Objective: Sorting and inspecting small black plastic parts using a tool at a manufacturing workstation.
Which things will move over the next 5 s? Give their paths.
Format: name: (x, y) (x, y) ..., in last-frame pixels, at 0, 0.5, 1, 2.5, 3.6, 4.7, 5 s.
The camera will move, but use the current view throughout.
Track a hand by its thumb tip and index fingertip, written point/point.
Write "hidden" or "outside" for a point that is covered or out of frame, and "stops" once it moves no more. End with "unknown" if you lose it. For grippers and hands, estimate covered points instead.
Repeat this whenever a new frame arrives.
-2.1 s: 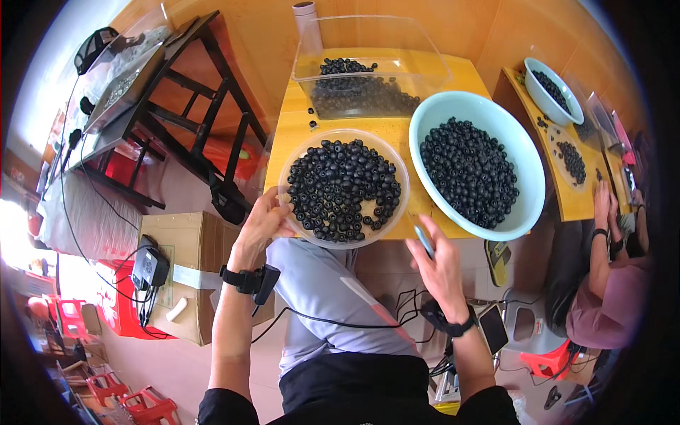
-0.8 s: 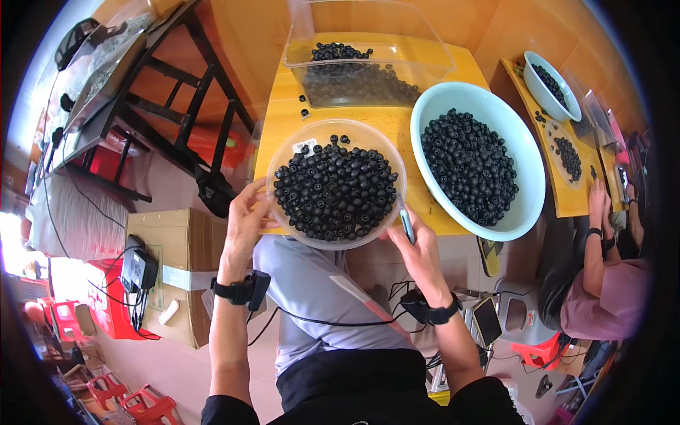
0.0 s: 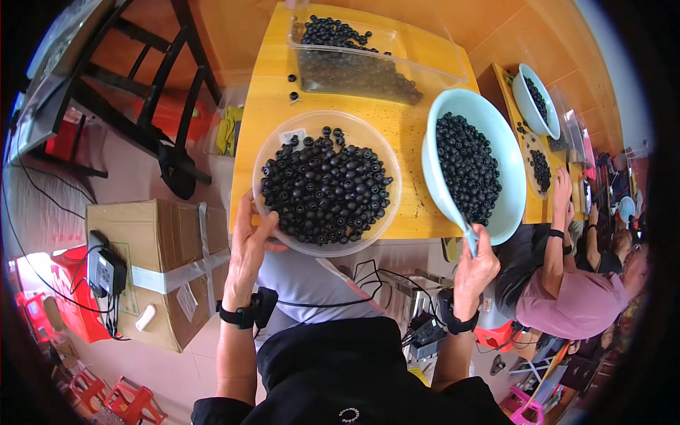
small knife with light blue handle: (470, 236) (455, 244) (424, 270) (348, 250) (351, 243) (366, 252) (377, 243)
black plastic bead: hidden hidden hidden (332, 235) (339, 238) (347, 258) (356, 270)
left hand: (272, 215)/(262, 188) (278, 215)/(267, 185) (270, 197)/(256, 172) (318, 238)/(327, 221) (328, 243)/(328, 232) (340, 261)/(337, 246) (351, 272)/(346, 258)
right hand: (467, 236)/(476, 224) (455, 245)/(463, 233) (421, 257)/(430, 239) (352, 260)/(355, 239) (358, 254)/(361, 236) (346, 263)/(347, 257) (358, 264)/(357, 261)

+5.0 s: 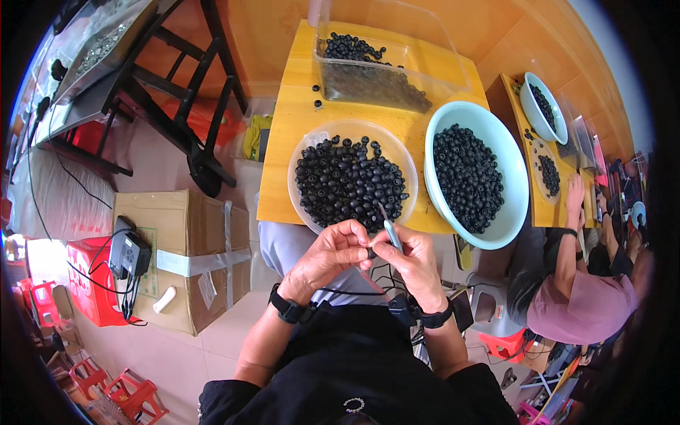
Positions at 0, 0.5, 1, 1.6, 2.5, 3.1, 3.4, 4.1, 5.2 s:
small knife with light blue handle: (390, 228) (458, 215) (437, 225) (410, 230) (369, 231) (367, 230) (395, 214) (358, 237) (437, 218)
black plastic bead: (371, 253) (441, 213) hidden hidden hidden hidden hidden hidden hidden
black plastic bead: hidden hidden hidden (360, 204) (356, 220) (354, 221) (347, 236) (347, 235) hidden
left hand: (366, 254)/(362, 243) (352, 228)/(351, 222) (351, 211)/(354, 197) (359, 207)/(363, 196) (346, 223)/(352, 210) (343, 223)/(349, 214) (338, 234)/(345, 225) (348, 238)/(351, 224) (360, 215)/(367, 205)
right hand: (373, 246)/(372, 245) (435, 220)/(443, 209) (423, 225)/(429, 218) (402, 233)/(404, 229) (370, 241)/(377, 226) (366, 240)/(373, 225) (396, 220)/(400, 209) (356, 247)/(357, 233) (427, 220)/(431, 214)

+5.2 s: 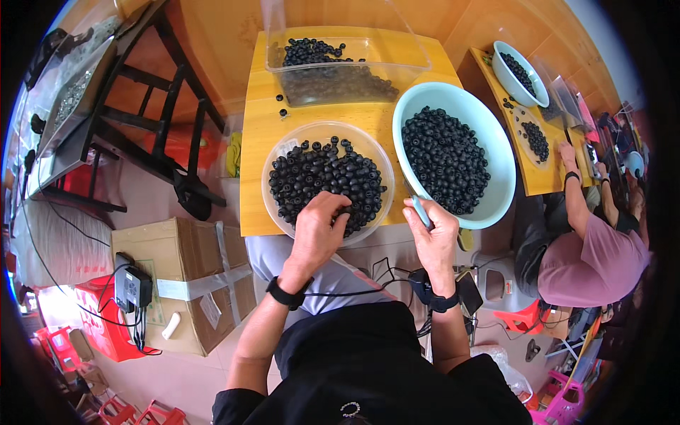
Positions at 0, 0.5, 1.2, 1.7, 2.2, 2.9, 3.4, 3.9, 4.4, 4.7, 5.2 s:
small knife with light blue handle: (419, 206) (360, 228) (345, 230) (371, 219) (351, 218) (464, 191) (427, 206) (365, 230) (351, 237) (352, 237) (384, 218)
black plastic bead: hidden (327, 217) (328, 223) (325, 228) (337, 245) hidden hidden hidden hidden hidden hidden
left hand: (341, 216)/(346, 204) (317, 219)/(326, 203) (317, 224)/(322, 216) (314, 229)/(317, 222) (330, 245)/(330, 232) (339, 220)/(338, 214) (362, 220)/(359, 211) (324, 224)/(331, 212) (324, 231)/(331, 220) (325, 231)/(331, 222) (321, 237)/(325, 227)
right hand: (408, 210)/(412, 203) (358, 236)/(361, 222) (347, 240)/(351, 227) (370, 227)/(373, 216) (337, 233)/(338, 239) (444, 196)/(455, 176) (416, 213)/(421, 203) (365, 238)/(368, 226) (352, 246)/(357, 236) (353, 246)/(359, 236) (385, 226)/(389, 219)

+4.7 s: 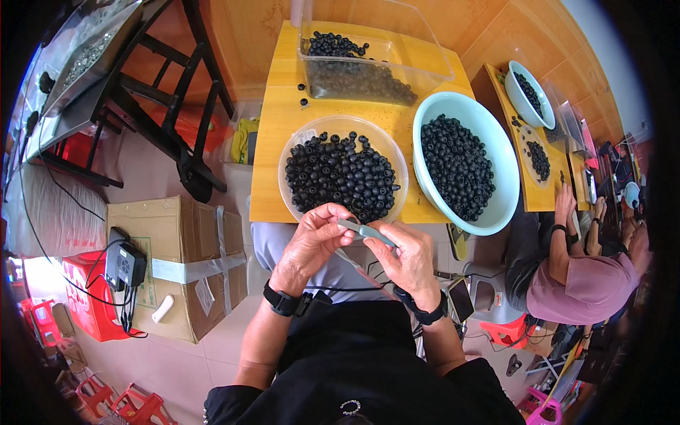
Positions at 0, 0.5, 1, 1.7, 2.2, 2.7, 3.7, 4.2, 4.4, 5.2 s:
small knife with light blue handle: (365, 231) (396, 215) (363, 235) (381, 238) (454, 201) (454, 185) (452, 184) (431, 211) (380, 226) (370, 231)
black plastic bead: (351, 221) (346, 227) (346, 225) (357, 238) hidden hidden hidden hidden hidden hidden
left hand: (339, 223)/(346, 214) (336, 228)/(340, 218) (334, 227)/(340, 217) (349, 238)/(347, 222) (329, 214)/(329, 208) (360, 219)/(365, 211) (355, 214)/(362, 209) (354, 213)/(360, 205) (352, 221)/(358, 208) (349, 226)/(353, 214)
right hand: (366, 240)/(372, 231) (397, 223)/(400, 217) (364, 247)/(372, 235) (373, 248)/(378, 226) (443, 206)/(451, 193) (449, 192)/(456, 182) (449, 193)/(454, 186) (429, 216)/(431, 195) (385, 239)/(385, 217) (377, 244)/(378, 222)

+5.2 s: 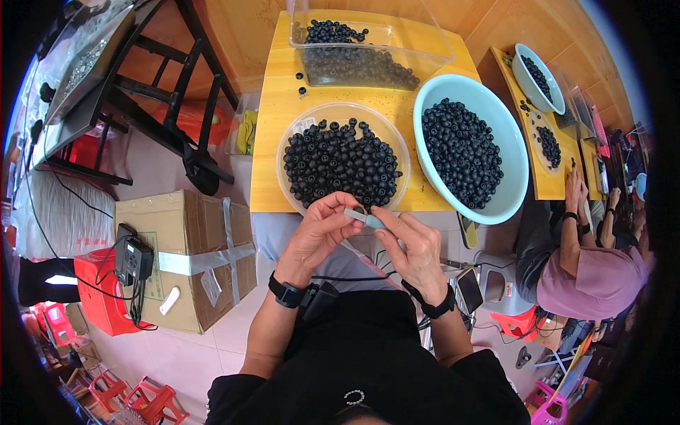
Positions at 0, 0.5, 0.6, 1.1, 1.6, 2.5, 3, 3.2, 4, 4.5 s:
small knife with light blue handle: (370, 220) (399, 201) (392, 206) (425, 216) (459, 183) (461, 187) (390, 212) (381, 210) (362, 219) (382, 203)
black plastic bead: (357, 210) (352, 216) (353, 216) (411, 213) hidden hidden hidden hidden hidden hidden
black plastic bead: hidden hidden hidden hidden hidden (345, 197) (341, 205) (341, 206) (346, 210) (341, 225)
left hand: (348, 215)/(353, 202) (342, 218)/(344, 211) (343, 216)/(345, 209) (359, 219)/(358, 204) (336, 191)/(335, 177) (344, 199)/(345, 189) (334, 209)/(340, 192) (333, 209)/(340, 193) (339, 214)/(340, 205) (334, 226)/(334, 217)
right hand: (378, 233)/(377, 210) (404, 212)/(404, 196) (395, 216)/(395, 198) (411, 222)/(416, 206) (454, 191)/(460, 180) (451, 195)/(456, 186) (384, 221)/(389, 207) (378, 219)/(382, 205) (363, 229)/(369, 215) (387, 208)/(390, 201)

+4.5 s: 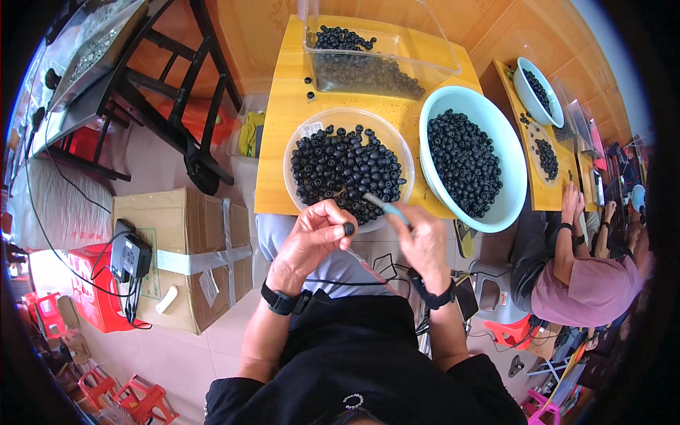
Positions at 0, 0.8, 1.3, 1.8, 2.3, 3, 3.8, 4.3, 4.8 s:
small knife with light blue handle: (387, 208) (406, 229) (461, 190) (458, 193) (399, 220) (373, 226) (391, 218) (379, 227) (489, 190)
black plastic bead: hidden hidden hidden hidden (357, 208) (358, 216) (352, 222) (361, 244) hidden
left hand: (341, 228)/(342, 220) (359, 225)/(358, 214) (349, 209)/(354, 195) (354, 211)/(357, 202) (351, 209)/(356, 197) (346, 218)/(354, 206) (341, 220)/(348, 207) (355, 241)/(356, 226) (339, 209)/(339, 202)
right hand: (391, 213)/(395, 207) (393, 233)/(395, 217) (453, 199)/(461, 188) (451, 198)/(457, 192) (395, 230)/(399, 212) (373, 237)/(378, 219) (384, 229)/(389, 215) (360, 243)/(362, 237) (465, 190)/(475, 174)

